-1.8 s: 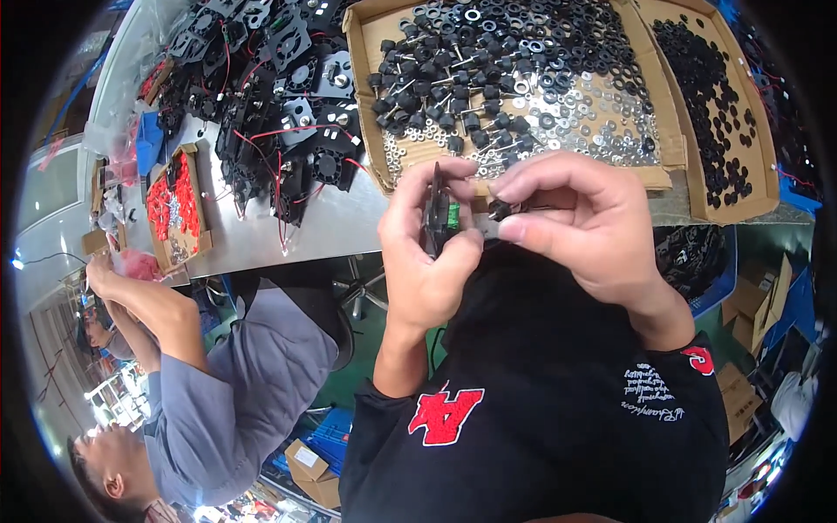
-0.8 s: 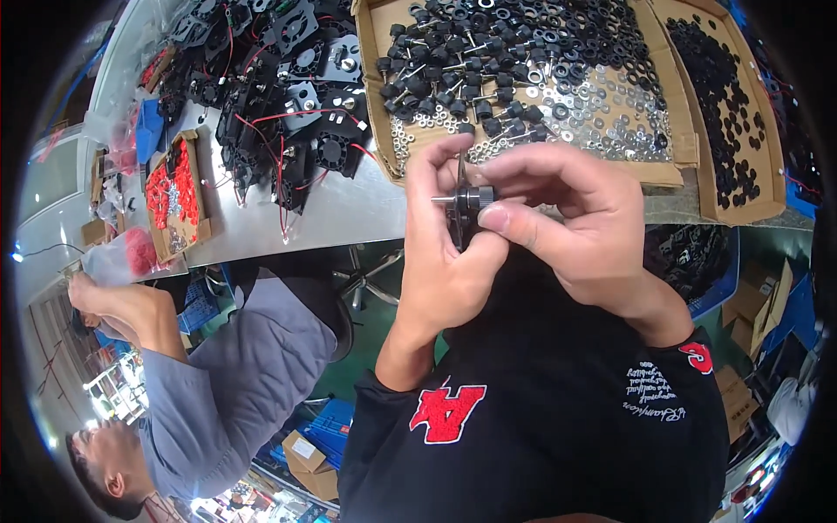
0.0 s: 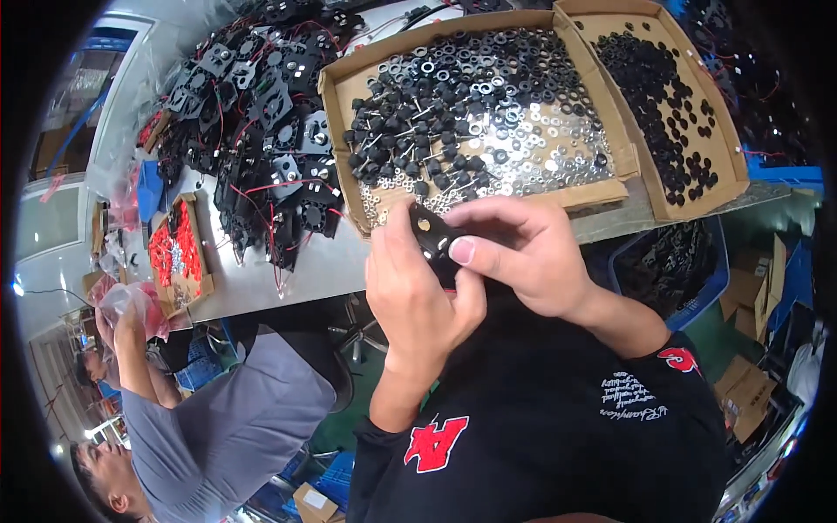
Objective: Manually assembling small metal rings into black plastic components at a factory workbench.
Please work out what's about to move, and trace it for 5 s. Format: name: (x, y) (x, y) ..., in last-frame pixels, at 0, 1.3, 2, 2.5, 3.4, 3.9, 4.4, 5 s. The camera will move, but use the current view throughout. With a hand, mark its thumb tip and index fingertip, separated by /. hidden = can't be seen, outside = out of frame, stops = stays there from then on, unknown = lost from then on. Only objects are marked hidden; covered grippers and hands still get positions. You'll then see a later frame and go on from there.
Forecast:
black fan bracket assembly with red wire: (435, 243) (450, 253) (508, 224) (503, 210) (478, 182) (477, 208) (483, 214) (494, 203)
black knob screw: (443, 246) (450, 266) hidden hidden hidden (480, 217) (489, 223) hidden
left hand: (463, 253)/(413, 196) (467, 240)/(431, 198) (499, 240)/(483, 181) (482, 209)/(467, 176) (456, 198)/(447, 159) (473, 217)/(446, 166) (486, 231)/(453, 178) (489, 236)/(461, 179)
right hand: (462, 253)/(448, 219) (557, 83)/(552, 82) (526, 219)/(504, 191) (518, 232)/(496, 196) (493, 224)/(482, 188) (540, 131)/(544, 118) (539, 123)/(544, 120) (544, 132)/(553, 132)

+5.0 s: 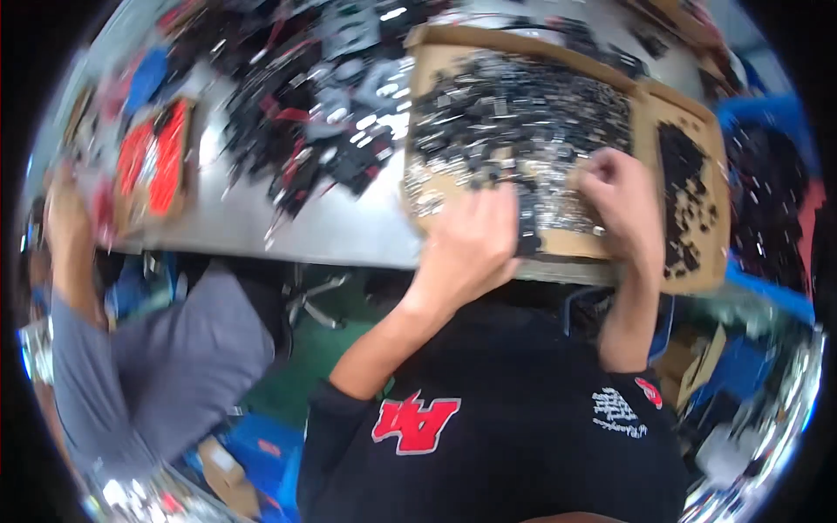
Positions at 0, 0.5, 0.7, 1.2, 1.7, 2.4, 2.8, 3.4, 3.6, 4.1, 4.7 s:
small silver washer: hidden hidden hidden (557, 229) (543, 226) hidden hidden (550, 232) (559, 240) (535, 241) (524, 236)
left hand: (505, 249)/(507, 189) (519, 220)/(501, 203) (527, 226)/(522, 204) (500, 243)/(505, 198) (506, 233)/(505, 215) (504, 235)/(502, 193) (505, 236)/(504, 200) (505, 253)/(505, 195) (512, 255)/(514, 206) (487, 247)/(509, 185) (498, 243)/(512, 188)
right hand: (586, 177)/(592, 180) (614, 170)/(608, 150) (598, 208)/(590, 187) (571, 235)/(563, 212) (546, 233)/(546, 225) (544, 237)/(543, 226) (542, 248)/(539, 237) (565, 238)/(553, 214) (573, 241)/(569, 218) (538, 248)/(547, 226) (536, 261)/(554, 213)

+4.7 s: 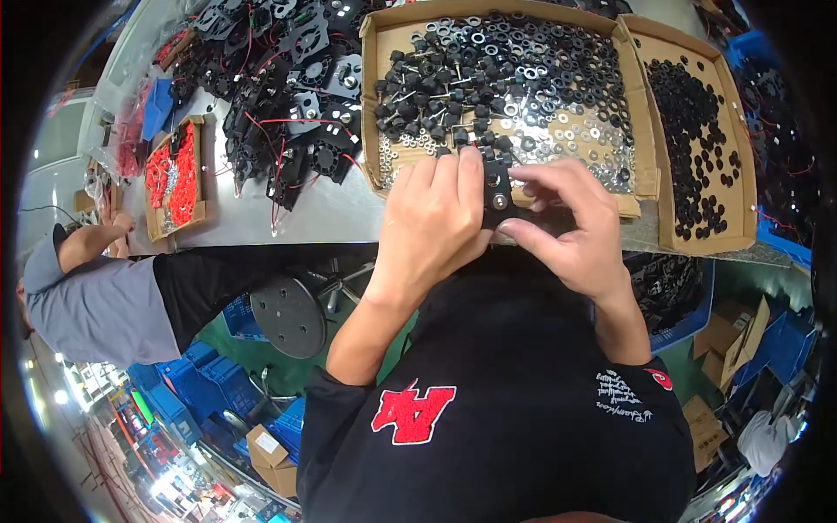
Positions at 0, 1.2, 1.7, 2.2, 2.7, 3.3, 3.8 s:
black fan bracket assembly with red wire: (494, 194) (331, 255) (337, 263) (395, 254) (397, 246) (413, 239) (418, 236)
black knob screw: (500, 201) (347, 252) (348, 270) (413, 260) (414, 253) (426, 250) (438, 243)
small silver nut: hidden hidden hidden (432, 127) (485, 159) (500, 181) (512, 200)
left hand: (477, 212)/(475, 154) (373, 237)/(339, 197) (383, 250)/(341, 207) (428, 244)/(402, 198) (450, 238)/(416, 189) (470, 236)/(422, 179) (460, 228)/(432, 182)
right hand: (510, 225)/(515, 172) (408, 165)/(406, 155) (405, 183)/(402, 177) (439, 141)/(445, 125) (504, 169)/(490, 151) (522, 203)/(515, 186) (529, 206)/(515, 185)

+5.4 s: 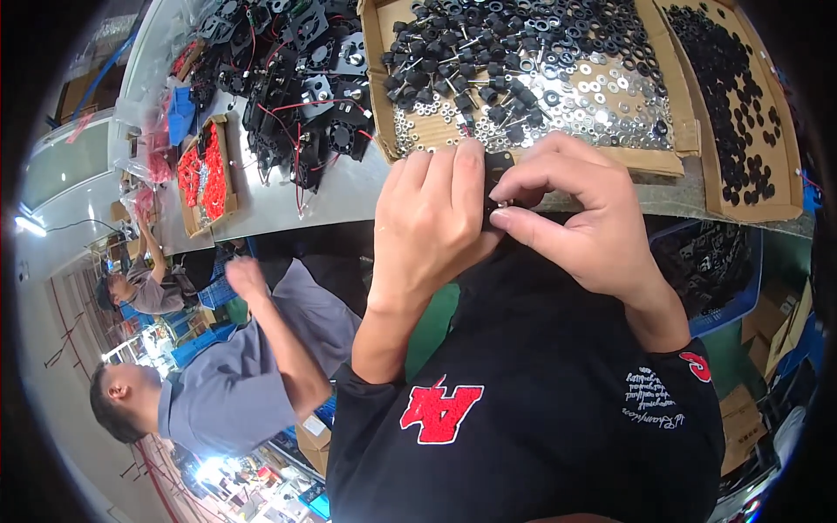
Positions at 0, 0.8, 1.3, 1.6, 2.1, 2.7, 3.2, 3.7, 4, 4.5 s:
black fan bracket assembly with red wire: (496, 183) (495, 178) (495, 170) (500, 172) (506, 172) (510, 191) (488, 172) (473, 167) (457, 168) (441, 183)
black knob screw: hidden hidden hidden hidden hidden hidden (492, 177) (480, 175) (470, 179) (449, 188)
small silver washer: hidden hidden hidden hidden hidden hidden (492, 178) (480, 176) (470, 180) (449, 189)
small silver nut: (502, 205) (497, 204) (500, 198) (503, 193) (506, 187) (511, 190) (492, 177) (480, 175) (470, 179) (449, 187)
left hand: (481, 203)/(475, 145) (484, 208)/(474, 144) (473, 181)/(464, 149) (475, 178)/(467, 168) (475, 172)/(466, 174) (480, 174)/(470, 169) (466, 188)/(456, 170) (468, 195)/(448, 159) (454, 195)/(435, 143) (455, 202)/(424, 148)
right hand: (511, 221)/(510, 197) (520, 208)/(502, 187) (527, 205)/(507, 186) (525, 197)/(511, 180) (530, 203)/(535, 184) (514, 218)/(524, 171) (535, 202)/(507, 160) (492, 199)/(460, 124) (485, 201)/(459, 114) (466, 211)/(472, 129)

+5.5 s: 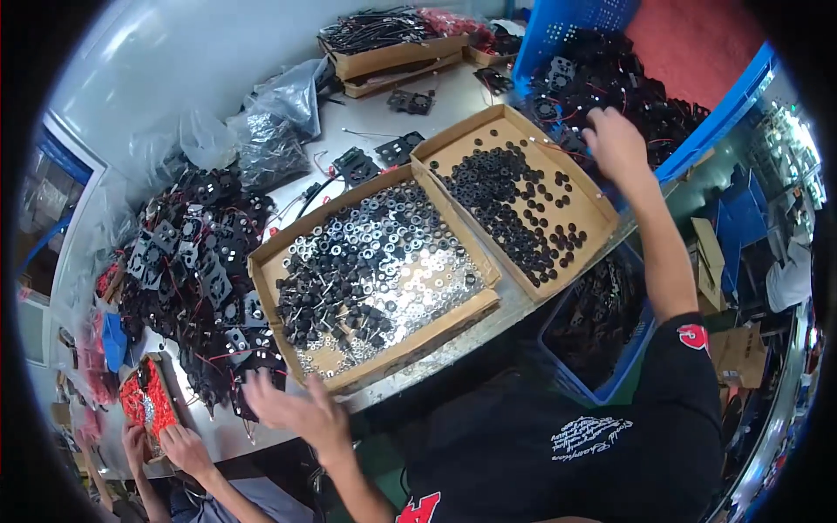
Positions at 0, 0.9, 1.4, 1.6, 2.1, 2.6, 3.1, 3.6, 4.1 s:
black fan bracket assembly with red wire: (411, 102) (413, 78) (416, 142) (422, 227) (420, 304) (399, 404) (409, 368) (439, 401) (416, 397)
left hand: (312, 371)/(261, 370) (341, 383)/(304, 382) (339, 375)/(301, 378) (337, 368)/(302, 372) (327, 380)/(295, 387) (365, 396)/(382, 359) (440, 378)/(417, 370) (460, 390)/(406, 373) (439, 381)/(419, 361)
right hand: (592, 130)/(598, 120) (424, 87)/(430, 79) (453, 164)/(431, 122) (455, 243)/(429, 187) (444, 309)/(424, 268) (450, 337)/(419, 350) (445, 369)/(426, 347) (431, 383)/(411, 381) (529, 213)/(529, 197)

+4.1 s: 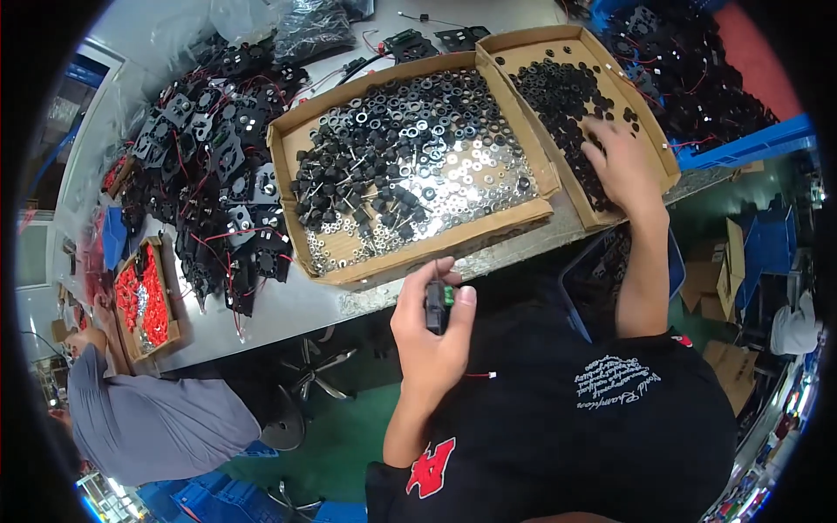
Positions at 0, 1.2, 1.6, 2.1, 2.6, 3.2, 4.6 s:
black fan bracket assembly with red wire: (438, 305) (366, 303) (378, 272) (369, 285) (375, 328) (318, 400) (378, 368)
black knob screw: hidden (386, 147) (418, 245) (418, 276) (422, 315) (329, 374) (401, 342)
black plastic washer: hidden hidden hidden (584, 125) (592, 128) (603, 132) (492, 261)
left hand: (466, 292)/(448, 264) (397, 294)/(395, 280) (403, 253)/(400, 232) (403, 287)/(401, 261) (413, 324)/(411, 302) (320, 384)/(323, 363) (393, 355)/(392, 334)
right hand: (593, 139)/(595, 123) (399, 161)/(404, 152) (427, 245)/(416, 224) (590, 132)/(592, 129) (597, 135)/(601, 138) (609, 134)/(604, 119) (507, 267)/(491, 251)

